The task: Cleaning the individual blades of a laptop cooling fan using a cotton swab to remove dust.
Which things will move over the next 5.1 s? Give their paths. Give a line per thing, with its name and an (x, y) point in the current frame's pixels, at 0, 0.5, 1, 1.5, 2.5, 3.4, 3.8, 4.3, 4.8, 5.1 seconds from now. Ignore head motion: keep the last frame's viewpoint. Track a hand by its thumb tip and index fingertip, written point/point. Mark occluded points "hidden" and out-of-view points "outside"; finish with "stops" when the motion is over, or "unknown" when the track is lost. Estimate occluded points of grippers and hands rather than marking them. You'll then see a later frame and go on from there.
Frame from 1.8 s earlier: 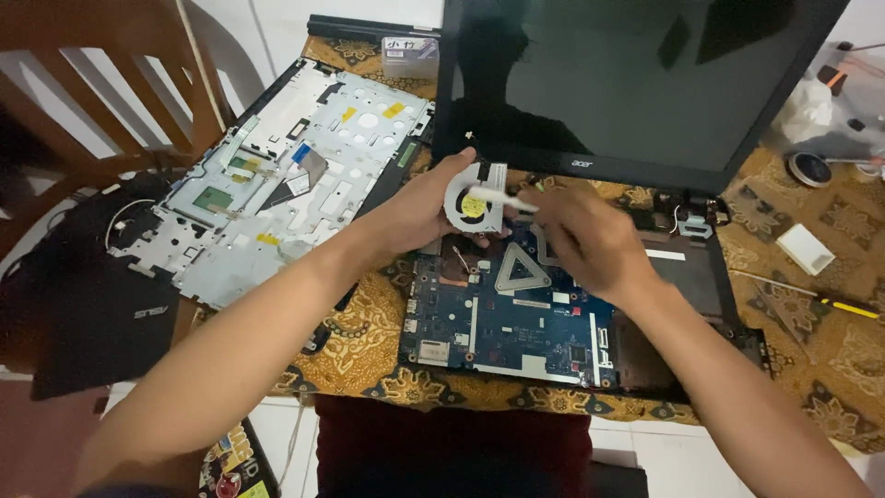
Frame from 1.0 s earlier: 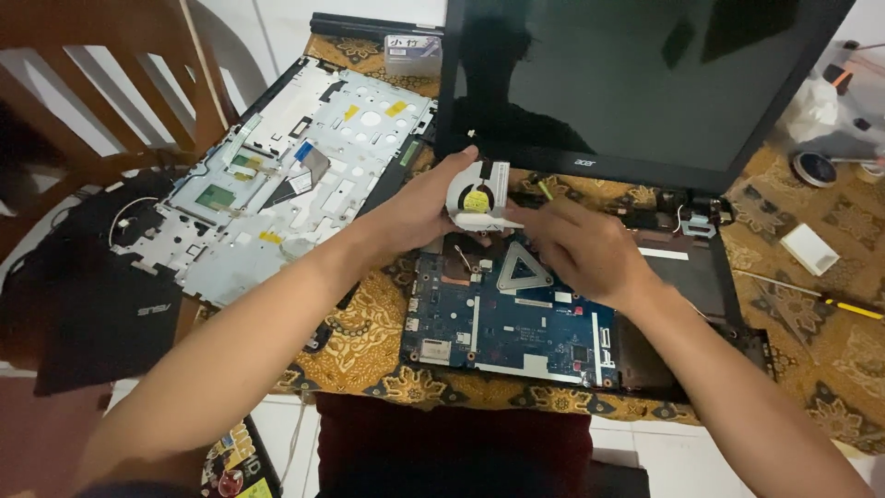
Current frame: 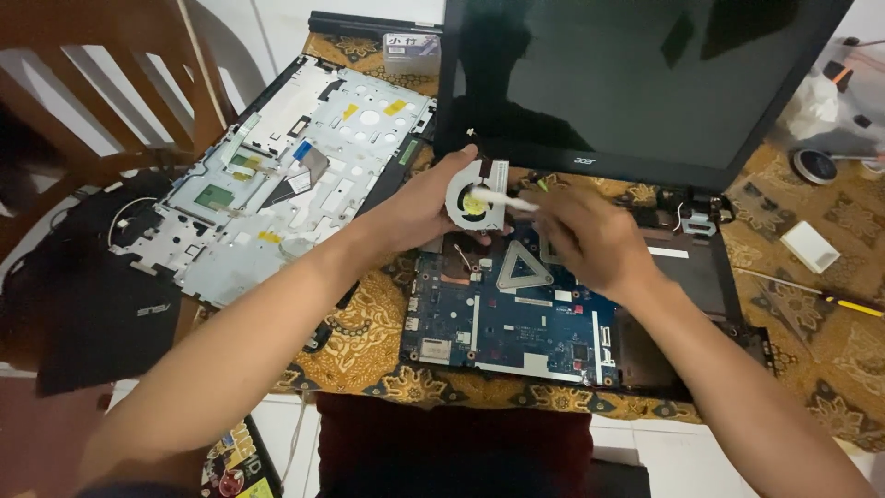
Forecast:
silver laptop cooling fan: (476, 198) (476, 195) (477, 197) (477, 197) (477, 198) (474, 193) (476, 196) (476, 196) (479, 192) (494, 220)
white toothbrush: (526, 206) (516, 219) (533, 196) (516, 218) (524, 210) (517, 214) (535, 195) (548, 183) (541, 237) (543, 245)
left hand: (477, 140)/(515, 177) (476, 145)/(502, 167) (476, 145)/(514, 180) (474, 146)/(509, 176) (476, 144)/(516, 180) (471, 139)/(518, 183) (473, 143)/(514, 180) (475, 143)/(512, 182) (486, 146)/(478, 146) (493, 176)/(501, 182)
right hand: (538, 215)/(527, 202) (533, 225)/(518, 213) (553, 209)/(537, 195) (536, 224)/(520, 210) (540, 215)/(526, 204) (537, 220)/(527, 206) (551, 206)/(548, 194) (561, 197)/(555, 183) (524, 239)/(524, 207) (530, 248)/(528, 212)

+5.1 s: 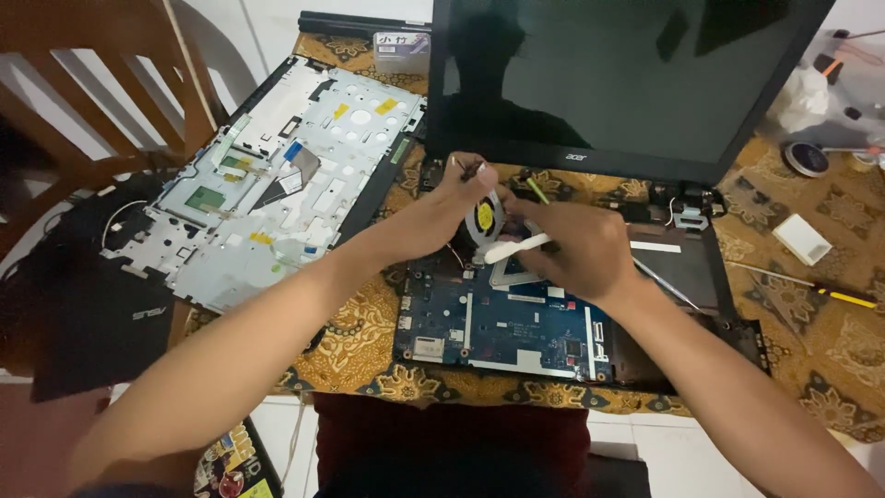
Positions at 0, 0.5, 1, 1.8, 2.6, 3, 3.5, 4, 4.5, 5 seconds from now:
silver laptop cooling fan: (484, 217) (494, 206) (508, 199) (467, 185) (491, 211) (500, 204) (492, 201) (497, 207) (496, 208) (488, 190)
white toothbrush: (534, 241) (543, 270) (579, 278) (580, 234) (536, 224) (550, 226) (559, 205) (542, 213) (533, 227) (560, 197)
left hand: (480, 172)/(490, 178) (479, 169)/(494, 175) (497, 162)/(476, 147) (484, 195)/(480, 172) (481, 220)/(524, 191) (482, 208)/(518, 184) (472, 205)/(518, 182) (475, 213)/(523, 194) (468, 207)/(523, 187) (455, 190)/(511, 171)
right hand: (521, 244)/(518, 208) (526, 228)/(516, 208) (557, 213)/(554, 206) (551, 201)/(552, 168) (525, 231)/(534, 223) (537, 230)/(549, 225) (547, 204)/(569, 209) (531, 211)/(552, 212) (523, 227)/(543, 221) (549, 195)/(571, 206)

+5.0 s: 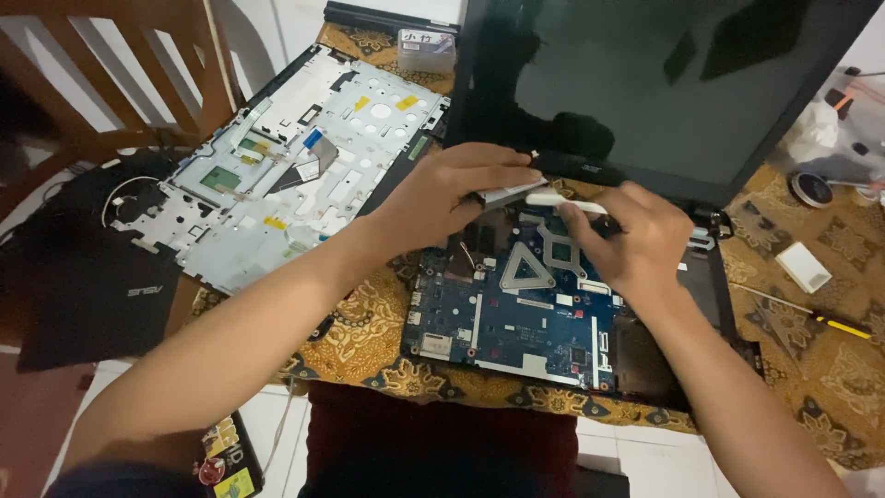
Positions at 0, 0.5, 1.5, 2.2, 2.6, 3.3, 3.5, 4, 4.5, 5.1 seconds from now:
silver laptop cooling fan: (510, 192) (516, 213) (515, 218) (511, 214) (512, 208) (515, 209) (514, 221) (508, 203) (506, 197) (510, 224)
white toothbrush: (579, 205) (548, 233) (555, 236) (550, 231) (558, 227) (554, 238) (556, 234) (572, 215) (578, 211) (549, 232)
left hand: (476, 190)/(535, 175) (485, 208)/(543, 195) (498, 223)/(545, 206) (490, 221)/(538, 203) (495, 216)/(538, 199) (491, 214)/(540, 196) (497, 228)/(543, 212) (498, 205)/(541, 185) (500, 199)/(536, 180) (492, 230)/(537, 216)
right hand: (569, 202)/(589, 214) (540, 235)/(556, 229) (546, 236)/(556, 232) (541, 233)/(553, 225) (552, 228)/(557, 219) (545, 242)/(549, 234) (550, 235)/(552, 225) (562, 218)/(575, 212) (570, 213)/(588, 214) (536, 234)/(553, 224)

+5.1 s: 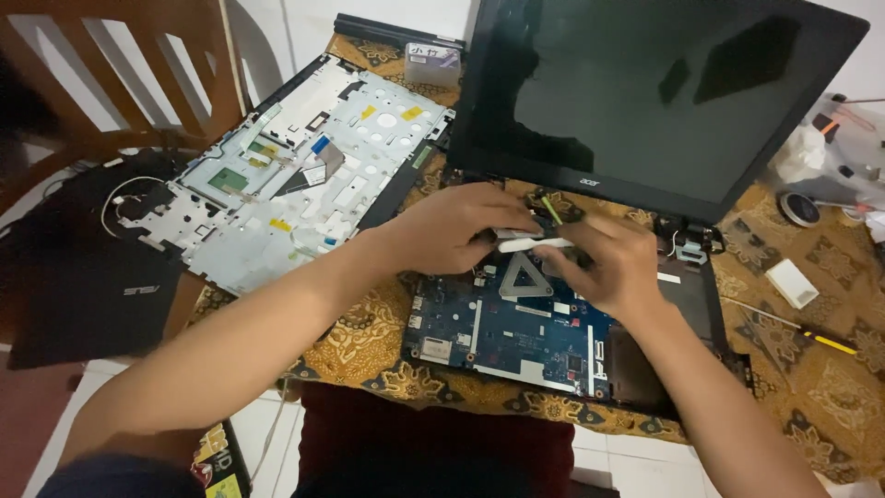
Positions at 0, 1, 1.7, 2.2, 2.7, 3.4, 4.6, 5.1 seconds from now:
silver laptop cooling fan: (514, 232) (517, 224) (517, 223) (514, 191) (517, 204) (521, 210) (519, 216) (516, 196)
white toothbrush: (552, 242) (560, 238) (565, 233) (596, 205) (574, 230) (567, 227) (549, 236) (578, 213)
left hand: (497, 238)/(541, 226) (505, 230)/(542, 216) (504, 230)/(543, 216) (502, 195)/(537, 173) (493, 211)/(530, 193) (500, 216)/(536, 202) (498, 225)/(536, 204) (490, 202)/(531, 186)
right hand: (540, 244)/(556, 234) (551, 242)/(562, 233) (557, 235)/(568, 233) (587, 202)/(603, 216) (565, 230)/(581, 236) (556, 226)/(566, 224) (542, 238)/(553, 232) (567, 211)/(581, 218)

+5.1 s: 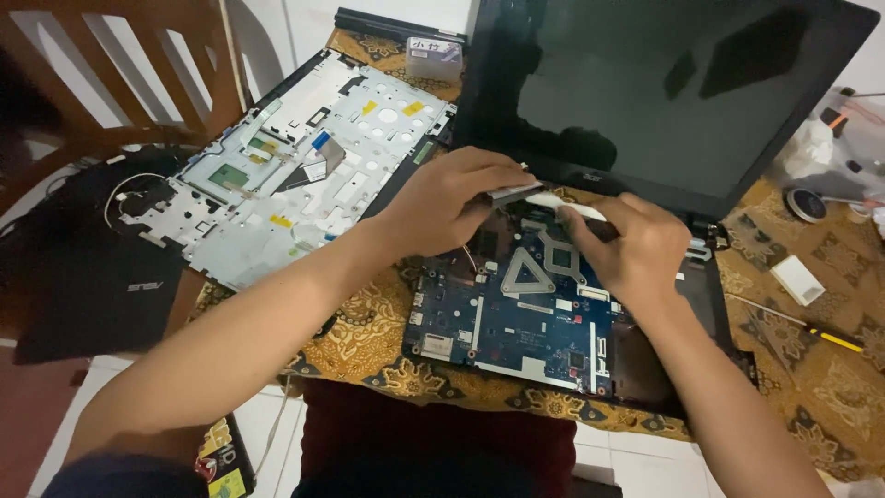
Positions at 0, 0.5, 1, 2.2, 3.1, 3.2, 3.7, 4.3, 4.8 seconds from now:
white toothbrush: (578, 209) (600, 192) (566, 220) (567, 218) (586, 200) (587, 200) (571, 222) (588, 198) (560, 226)
left hand: (488, 198)/(530, 181) (485, 193)/(530, 171) (495, 214)/(534, 197) (496, 206)/(533, 187) (491, 197)/(527, 174) (489, 196)/(528, 172) (493, 201)/(525, 178) (490, 192)/(527, 164) (498, 206)/(531, 185)
right hand: (567, 207)/(581, 214) (588, 189)/(600, 204) (558, 217)/(566, 218) (557, 219)/(568, 217) (577, 201)/(590, 203) (578, 199)/(591, 203) (563, 221)/(577, 219) (581, 199)/(595, 209) (550, 222)/(561, 220)

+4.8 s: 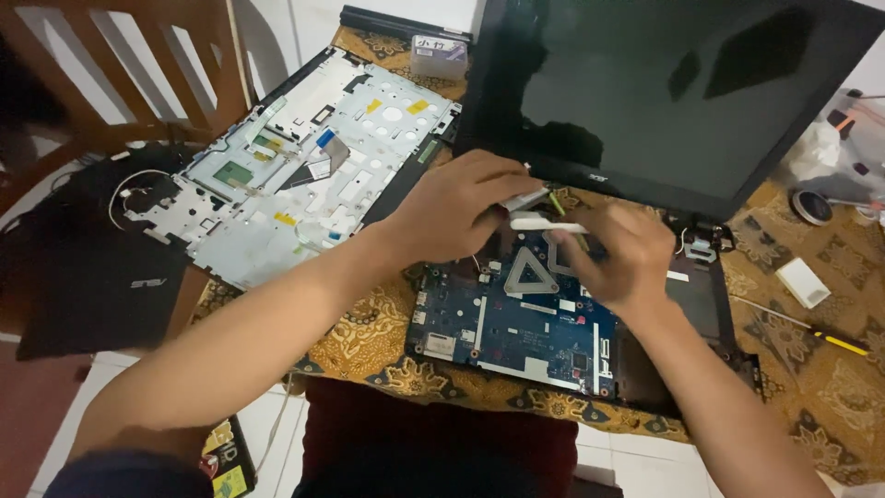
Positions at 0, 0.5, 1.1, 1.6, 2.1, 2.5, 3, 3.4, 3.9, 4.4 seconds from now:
silver laptop cooling fan: (523, 199) (518, 186) (525, 205) (513, 178) (523, 206) (516, 185) (518, 192) (509, 186) (516, 195) (516, 205)
white toothbrush: (564, 227) (596, 199) (558, 231) (606, 193) (563, 227) (593, 202) (570, 220) (592, 198) (556, 225) (549, 228)
left hand: (502, 206)/(536, 186) (493, 194)/(532, 170) (496, 211)/(538, 189) (489, 189)/(527, 167) (499, 214)/(535, 196) (493, 194)/(530, 170) (505, 199)/(540, 182) (512, 174)/(520, 160) (507, 177)/(524, 187) (516, 175)/(521, 176)
right hand: (554, 223)/(565, 220) (587, 199)/(603, 206) (551, 231)/(565, 224) (598, 192)/(614, 202) (554, 228)/(563, 218) (587, 202)/(600, 204) (564, 219)/(577, 216) (581, 200)/(590, 196) (556, 226)/(560, 218) (547, 230)/(557, 221)

